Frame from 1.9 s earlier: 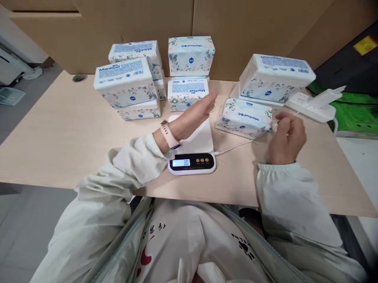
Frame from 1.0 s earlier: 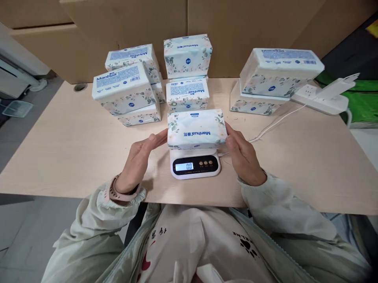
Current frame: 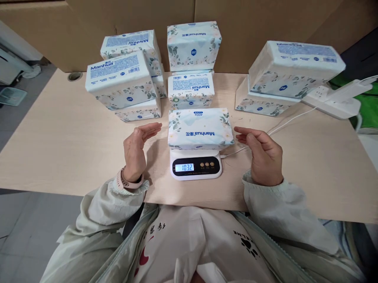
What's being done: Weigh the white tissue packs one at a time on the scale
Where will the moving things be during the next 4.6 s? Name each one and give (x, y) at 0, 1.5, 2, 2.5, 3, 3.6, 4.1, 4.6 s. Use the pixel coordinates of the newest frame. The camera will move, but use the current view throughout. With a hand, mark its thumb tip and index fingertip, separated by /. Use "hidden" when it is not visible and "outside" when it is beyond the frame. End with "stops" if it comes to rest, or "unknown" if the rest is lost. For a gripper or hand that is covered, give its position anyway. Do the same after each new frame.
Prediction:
white floral tissue pack: (200, 129) (200, 129) (200, 129) (200, 129) (200, 129) (200, 70) (196, 70) (196, 70)
left hand: (137, 124)/(158, 126) (138, 125)/(160, 129) (139, 126)/(161, 130) (139, 125)/(162, 133) (159, 136)/(167, 135) (181, 105)/(176, 88) (203, 86)/(202, 72) (275, 44)/(299, 54)
right hand: (248, 132)/(238, 129) (246, 134)/(239, 133) (246, 134)/(240, 133) (245, 135)/(239, 134) (240, 137)/(234, 134) (215, 93)/(223, 75) (278, 96)/(272, 85) (337, 85)/(294, 73)

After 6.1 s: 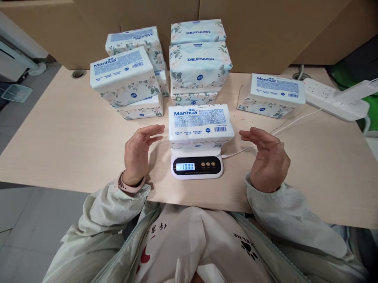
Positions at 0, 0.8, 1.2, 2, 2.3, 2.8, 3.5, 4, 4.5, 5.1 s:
white floral tissue pack: (200, 126) (200, 126) (200, 126) (137, 126) (123, 135) (124, 128) stops
white floral tissue pack: (271, 95) (271, 95) (271, 95) (271, 95) (271, 95) (271, 95) (294, 79) (199, 127) stops
left hand: (137, 130)/(158, 128) (138, 129)/(159, 130) (140, 130)/(159, 130) (126, 152)/(119, 134) (120, 144)/(107, 135) (191, 95)/(210, 106) (242, 79)/(280, 94) (159, 145)/(165, 119) (146, 149)/(159, 121) (148, 148)/(161, 122)
right hand: (282, 144)/(252, 130) (275, 142)/(246, 135) (271, 141)/(242, 136) (172, 162)/(163, 125) (149, 152)/(146, 142) (316, 102)/(314, 89) (331, 116)/(310, 90) (243, 141)/(236, 121) (259, 128)/(246, 124) (256, 130)/(240, 129)

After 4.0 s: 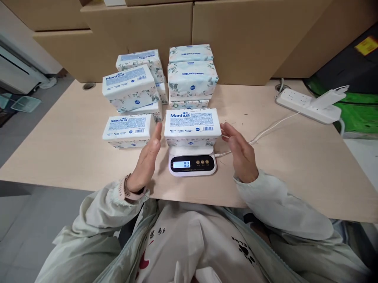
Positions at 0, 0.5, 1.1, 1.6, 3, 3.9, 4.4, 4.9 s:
white floral tissue pack: (192, 79) (192, 79) (192, 79) (192, 79) (192, 79) (190, 92) (190, 130) (190, 130)
white floral tissue pack: (193, 127) (192, 125) (192, 125) (192, 125) (111, 117) stops
left hand: (158, 141)/(164, 120) (147, 145)/(159, 122) (149, 144)/(161, 122) (150, 145)/(161, 123) (103, 129)/(93, 119) (159, 100)/(163, 82) (157, 147)/(157, 129) (152, 146)/(156, 130)
right hand: (229, 138)/(224, 123) (243, 128)/(234, 125) (241, 130)/(228, 130) (238, 130)/(227, 132) (135, 141)/(133, 107) (217, 106)/(211, 85) (227, 146)/(224, 124) (235, 144)/(223, 131)

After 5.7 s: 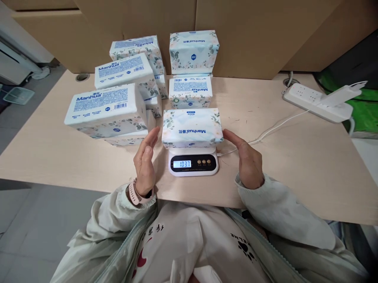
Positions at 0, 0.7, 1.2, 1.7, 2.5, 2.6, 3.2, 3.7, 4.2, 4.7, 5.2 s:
white floral tissue pack: (192, 127) (192, 127) (192, 127) (192, 127) (196, 129) (218, 119) (251, 100) stops
white floral tissue pack: (190, 91) (190, 91) (190, 91) (190, 91) (190, 91) (190, 91) (190, 91) (191, 89) (191, 120) stops
left hand: (149, 146)/(155, 129) (143, 144)/(153, 128) (144, 146)/(151, 128) (136, 154)/(144, 129) (174, 134)/(170, 121) (206, 121)/(195, 110) (189, 87)/(176, 74) (164, 97)/(173, 81) (148, 143)/(153, 126) (141, 146)/(154, 129) (143, 146)/(157, 129)
right hand: (240, 144)/(225, 130) (245, 140)/(227, 128) (242, 145)/(220, 130) (302, 148)/(285, 119) (232, 138)/(215, 114) (235, 123)/(230, 101) (239, 95)/(236, 86) (219, 94)/(206, 81) (238, 135)/(234, 115) (237, 143)/(228, 127) (238, 144)/(227, 128)

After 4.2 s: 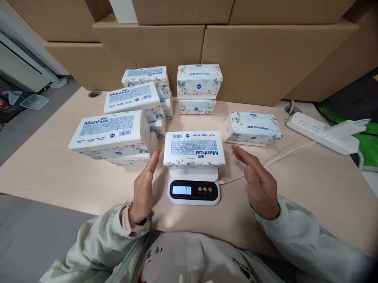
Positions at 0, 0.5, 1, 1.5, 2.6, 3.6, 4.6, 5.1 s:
white floral tissue pack: (194, 149) (194, 149) (194, 149) (194, 149) (194, 149) (275, 108) (268, 100) (268, 100)
white floral tissue pack: (200, 81) (200, 81) (200, 81) (200, 81) (200, 81) (200, 81) (200, 81) (202, 88)
left hand: (149, 169)/(156, 151) (142, 173)/(156, 154) (143, 174)/(159, 155) (145, 175)/(160, 155) (143, 177)/(161, 154) (248, 122)/(256, 102) unknown
right hand: (242, 168)/(237, 147) (241, 175)/(232, 157) (241, 176)/(230, 159) (242, 177)/(230, 159) (241, 178)/(230, 163) (282, 127)/(310, 96) (251, 113)/(250, 91) unknown

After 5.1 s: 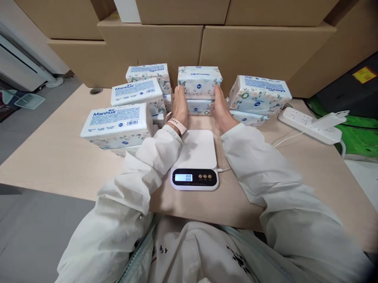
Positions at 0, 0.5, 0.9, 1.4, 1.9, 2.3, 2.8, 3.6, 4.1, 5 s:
white floral tissue pack: (203, 84) (207, 91) (200, 141) stops

